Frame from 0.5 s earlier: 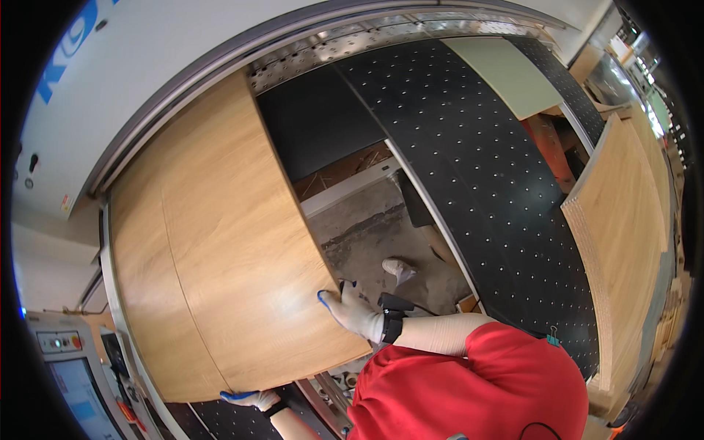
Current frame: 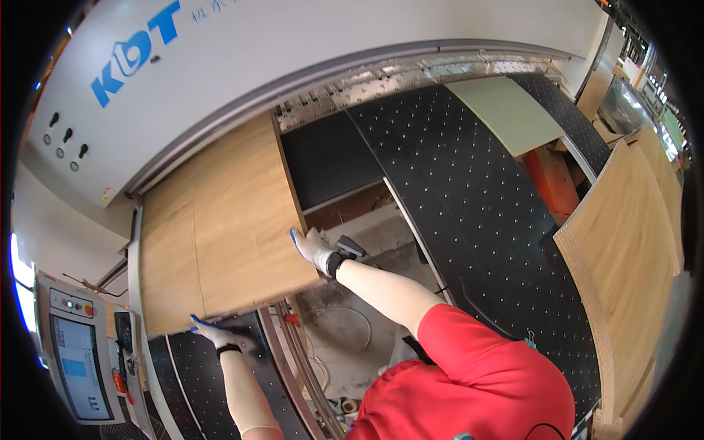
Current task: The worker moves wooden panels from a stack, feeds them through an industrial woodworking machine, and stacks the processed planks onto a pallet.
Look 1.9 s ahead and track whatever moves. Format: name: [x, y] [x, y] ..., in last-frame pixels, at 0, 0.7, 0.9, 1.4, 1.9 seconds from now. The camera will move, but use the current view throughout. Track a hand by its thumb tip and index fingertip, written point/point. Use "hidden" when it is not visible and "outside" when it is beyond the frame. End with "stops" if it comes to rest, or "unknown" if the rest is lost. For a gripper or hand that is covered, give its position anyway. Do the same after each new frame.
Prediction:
left hand: [184, 324]/[187, 322] [377, 420]/[371, 419] [367, 426]/[370, 425] [375, 410]/[379, 403] [431, 418]/[431, 410]
right hand: [282, 238]/[301, 237] [378, 358]/[384, 348] [371, 325]/[379, 318] [332, 308]/[332, 297] [375, 409]/[371, 401]

